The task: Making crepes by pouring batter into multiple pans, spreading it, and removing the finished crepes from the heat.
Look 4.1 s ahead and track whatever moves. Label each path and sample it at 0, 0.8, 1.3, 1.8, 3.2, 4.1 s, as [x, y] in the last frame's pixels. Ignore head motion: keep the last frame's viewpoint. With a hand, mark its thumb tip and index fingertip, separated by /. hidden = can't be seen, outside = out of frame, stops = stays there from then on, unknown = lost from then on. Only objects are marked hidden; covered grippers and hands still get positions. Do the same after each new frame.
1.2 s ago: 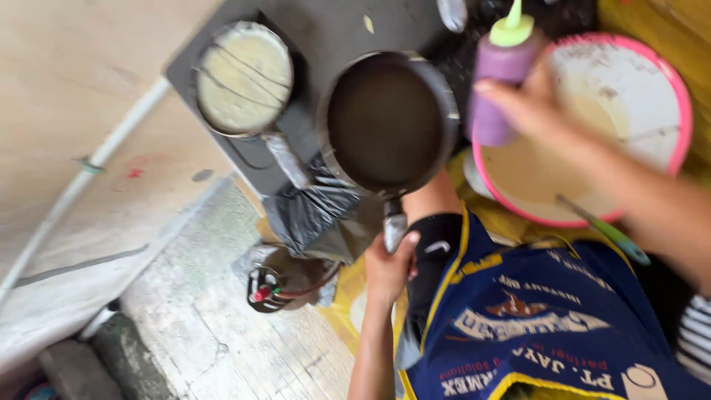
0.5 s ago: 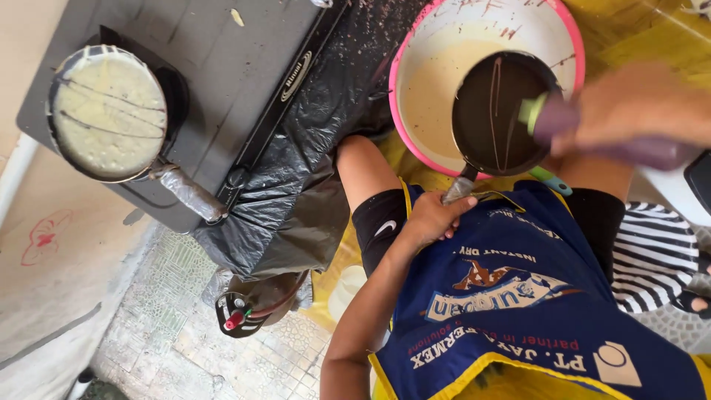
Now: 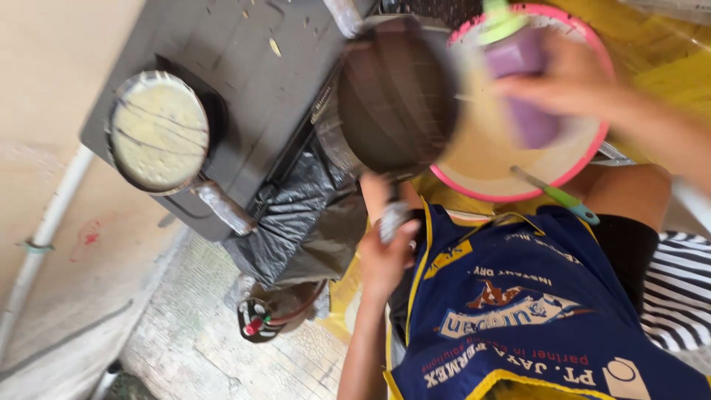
black frying pan with wrapped handle: [397, 98] [448, 99] [470, 102] [502, 92] [559, 124] [585, 110]
purple squeeze bottle with green cap: [522, 80] [334, 116] stops
metal ladle with green handle: [547, 190] [543, 176] [592, 150] [589, 123] [618, 116] [698, 85]
left hand: [410, 226]/[404, 232] [432, 216]/[426, 230] [437, 187]/[420, 202] [459, 153]/[450, 176] [512, 167]/[495, 190] [513, 210]/[503, 215]
right hand: [503, 98]/[532, 54] [567, 187]/[574, 186] [661, 182]/[652, 168] [674, 163]/[672, 134] [693, 175]/[699, 143] outside

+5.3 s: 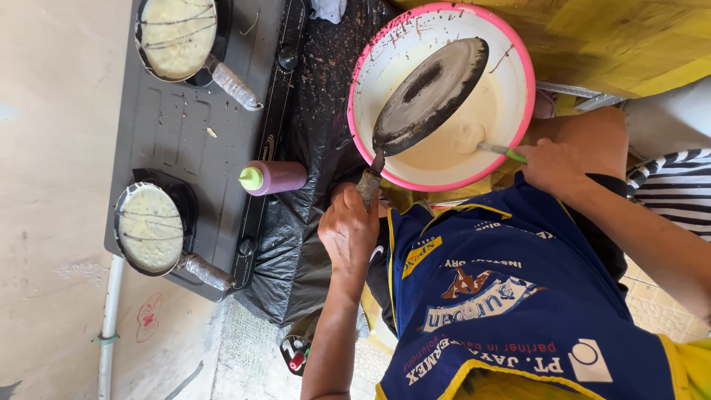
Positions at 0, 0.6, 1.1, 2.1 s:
black frying pan with wrapped handle: [431, 97] [428, 92] [424, 98] outside
metal ladle with green handle: [497, 149] [497, 152] [496, 153] [432, 181]
black frying pan with wrapped handle and crepe: [178, 33] [178, 33] [178, 33] [199, 43]
left hand: [372, 192]/[355, 196] [369, 193]/[350, 195] [378, 193]/[361, 198] [285, 113]/[307, 120]
right hand: [527, 164]/[515, 152] [523, 170]/[515, 154] [512, 163]/[517, 147] [216, 15]/[215, 38]

